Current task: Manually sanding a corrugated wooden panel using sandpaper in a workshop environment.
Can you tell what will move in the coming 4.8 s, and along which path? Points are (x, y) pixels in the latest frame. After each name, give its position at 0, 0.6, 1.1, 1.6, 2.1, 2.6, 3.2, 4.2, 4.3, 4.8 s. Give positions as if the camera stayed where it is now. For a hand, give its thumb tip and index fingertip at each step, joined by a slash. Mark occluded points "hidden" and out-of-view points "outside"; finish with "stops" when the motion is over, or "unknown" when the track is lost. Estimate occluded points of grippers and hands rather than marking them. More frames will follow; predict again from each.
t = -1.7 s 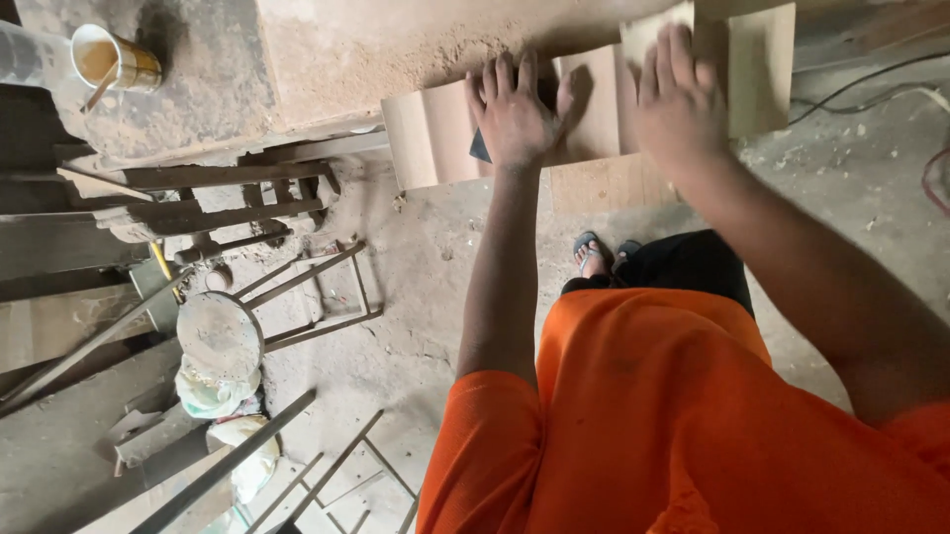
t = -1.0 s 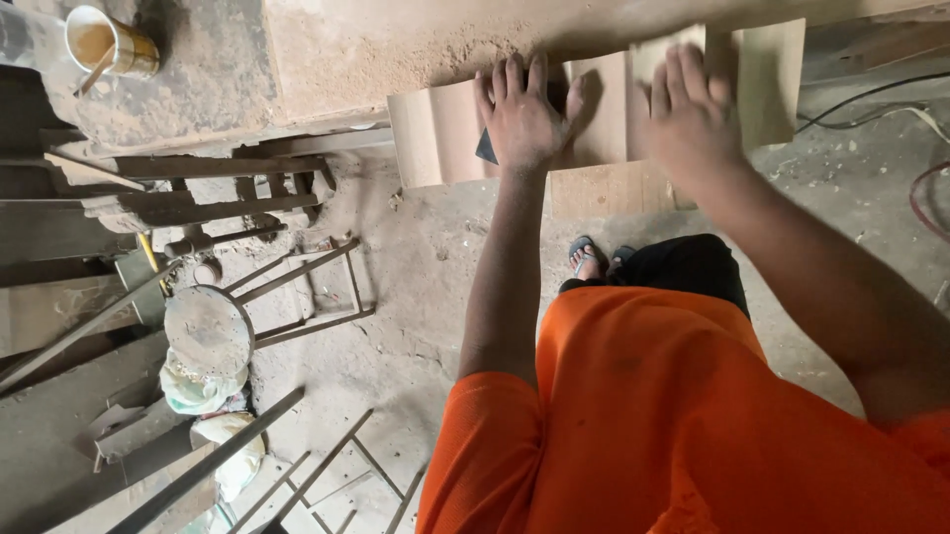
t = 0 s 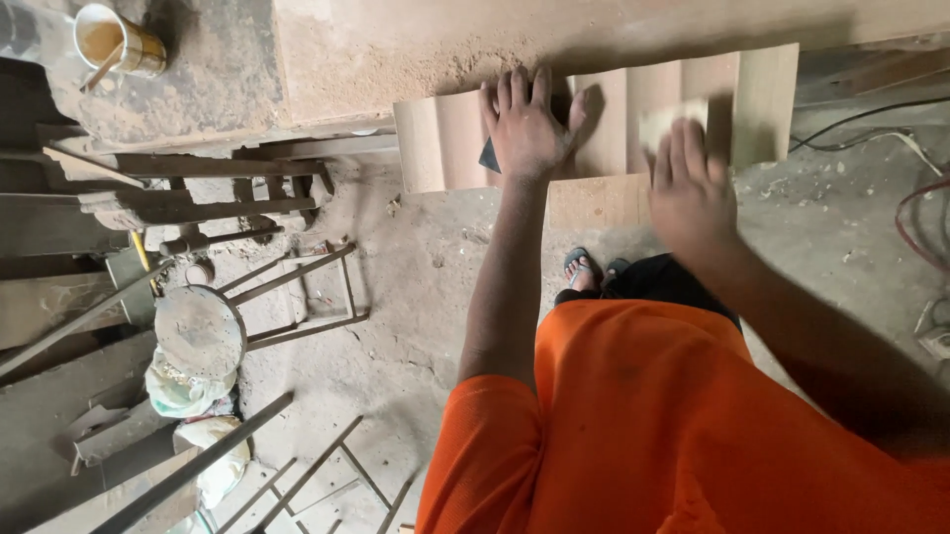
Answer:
folded sandpaper with pale yellow backing: (674, 133) (685, 228) (673, 124) (689, 226) (673, 213) (665, 79) (675, 137) (683, 85) (683, 52) (681, 91)
left hand: (583, 95)/(541, 63) (585, 98)/(542, 68) (582, 93)/(540, 60) (585, 96)/(537, 55) (698, 246)/(699, 191) (688, 117)/(672, 75) (682, 169)/(684, 126) (686, 139)/(692, 94) (687, 119)/(695, 73) (687, 150)/(689, 106)
right hand: (654, 164)/(668, 127) (668, 257)/(675, 222) (649, 166)/(664, 122) (679, 227)/(681, 202) (695, 200)/(688, 181) (714, 60)/(727, 62) (721, 56)/(732, 47) (728, 61)/(734, 47) (737, 66)/(737, 44) (725, 52)/(735, 51)

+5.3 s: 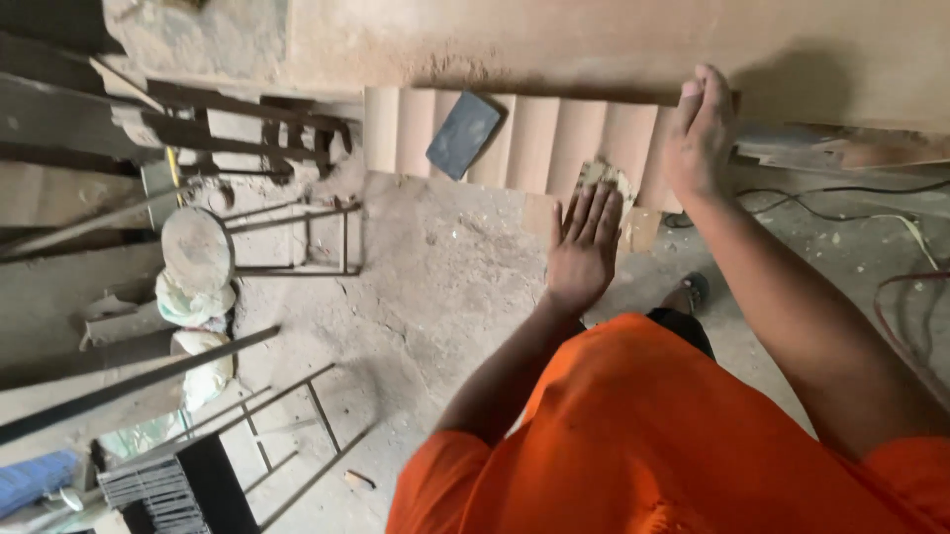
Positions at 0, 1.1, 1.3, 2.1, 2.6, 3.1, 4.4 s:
folded sandpaper with pale yellow backing: (604, 190) (620, 173) (643, 98) (647, 98) (639, 131) (621, 190) (617, 179)
left hand: (615, 218)/(619, 175) (647, 202)/(632, 170) (659, 143)/(644, 104) (657, 152)/(653, 111) (636, 185)/(640, 143) (629, 220)/(625, 180) (621, 204)/(626, 171)
right hand: (696, 82)/(699, 65) (689, 84)/(681, 74) (703, 87)/(701, 72) (709, 86)/(699, 80) (709, 86)/(699, 78) stops

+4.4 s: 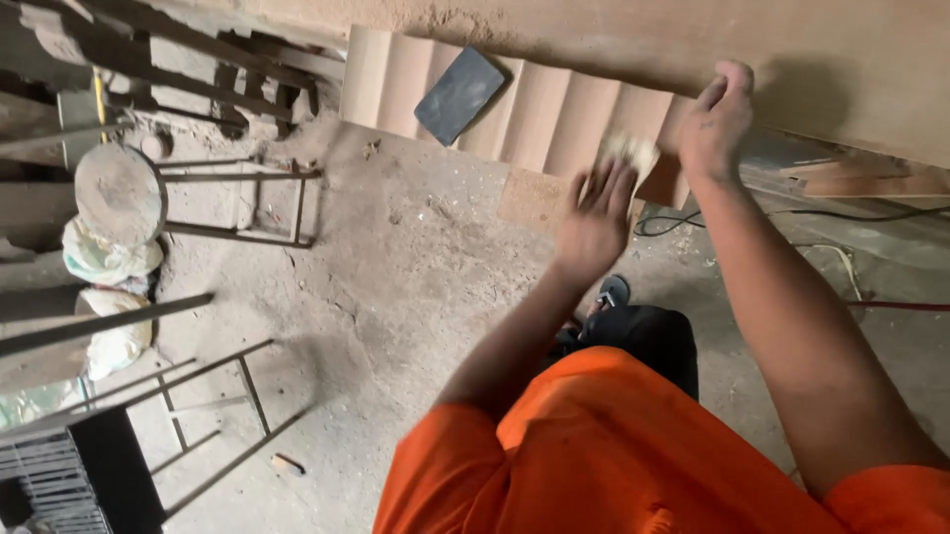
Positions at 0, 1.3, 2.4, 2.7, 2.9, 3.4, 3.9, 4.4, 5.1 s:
folded sandpaper with pale yellow backing: (625, 163) (645, 110) (638, 172) (666, 93) (643, 172) (669, 107) (671, 75) (661, 123) (661, 80)
left hand: (625, 191)/(636, 156) (635, 150)/(646, 119) (632, 210)/(643, 169) (648, 158)/(661, 111) (636, 201)/(648, 164) (657, 160)/(668, 119) (659, 141)/(669, 98) (643, 175)/(655, 132) (657, 139)/(662, 95)

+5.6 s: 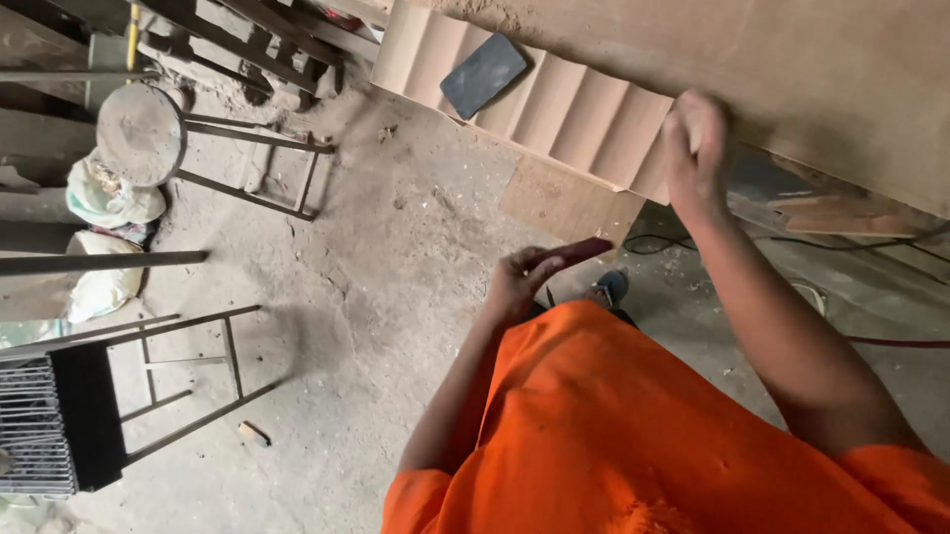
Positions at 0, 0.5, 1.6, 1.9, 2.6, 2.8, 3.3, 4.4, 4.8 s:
folded sandpaper with pale yellow backing: (574, 254) (632, 136) (644, 74) (626, 106) (601, 153) (633, 85) (645, 75) (606, 158) (618, 155)
left hand: (565, 262)/(567, 260) (540, 96)/(527, 57) (546, 71)/(538, 26) stops
right hand: (683, 121)/(687, 109) (599, 150)/(623, 122) (608, 101)/(632, 77) (598, 121)/(619, 98) (576, 161)/(597, 136) (604, 103)/(627, 78) (609, 97)/(636, 75) (580, 161)/(605, 138) (596, 163)/(617, 138)

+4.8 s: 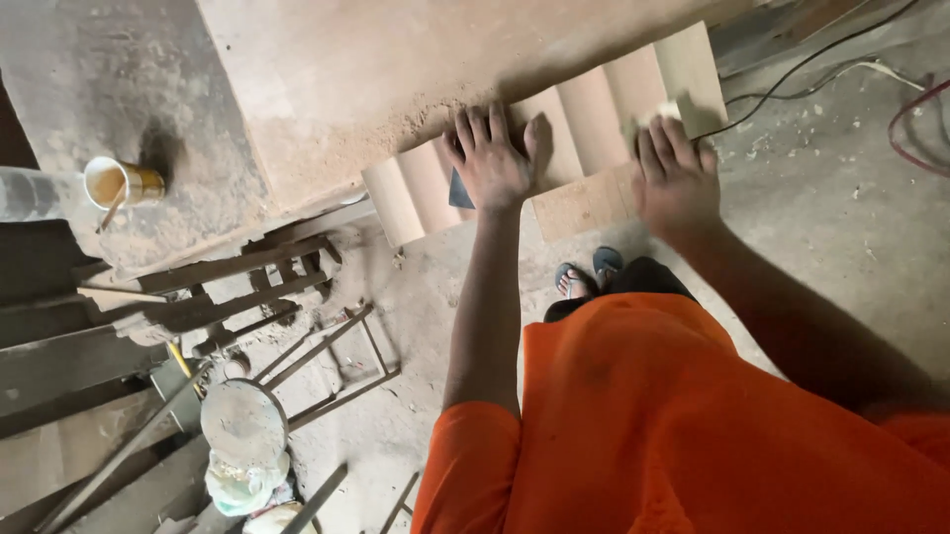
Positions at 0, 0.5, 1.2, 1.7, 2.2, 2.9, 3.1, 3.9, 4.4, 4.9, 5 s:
folded sandpaper with pale yellow backing: (655, 133) (658, 139) (645, 58) (654, 94) (665, 139) (637, 36) (653, 130) (625, 68) (636, 113) (644, 138) (636, 115)
right hand: (640, 156)/(642, 121) (637, 161)/(642, 127) (629, 90)/(633, 56) (631, 125)/(640, 88) (649, 152)/(645, 122) (619, 75)/(632, 39) (631, 149)/(637, 118) (611, 113)/(618, 71) (622, 141)/(622, 108) (626, 156)/(625, 135) (621, 135)/(621, 121)

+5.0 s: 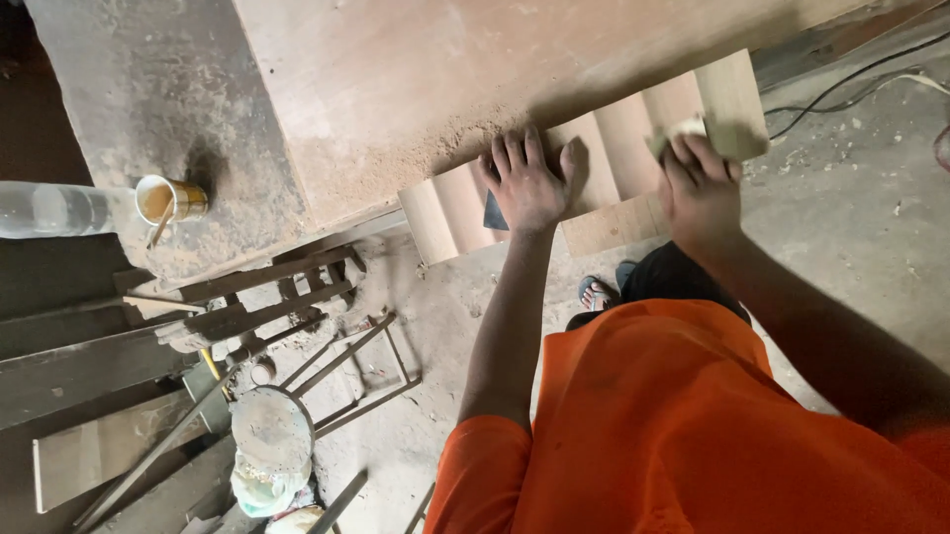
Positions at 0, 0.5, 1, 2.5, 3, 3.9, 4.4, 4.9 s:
folded sandpaper with pale yellow backing: (678, 147) (665, 113) (654, 82) (664, 105) (675, 137) (657, 98) (689, 130) (700, 164)
right hand: (663, 167)/(662, 152) (652, 140)/(650, 119) (639, 117)/(645, 94) (648, 148)/(654, 118) (658, 169)/(665, 139) (642, 144)/(648, 112) (664, 164)/(669, 135) (684, 178)/(682, 148)

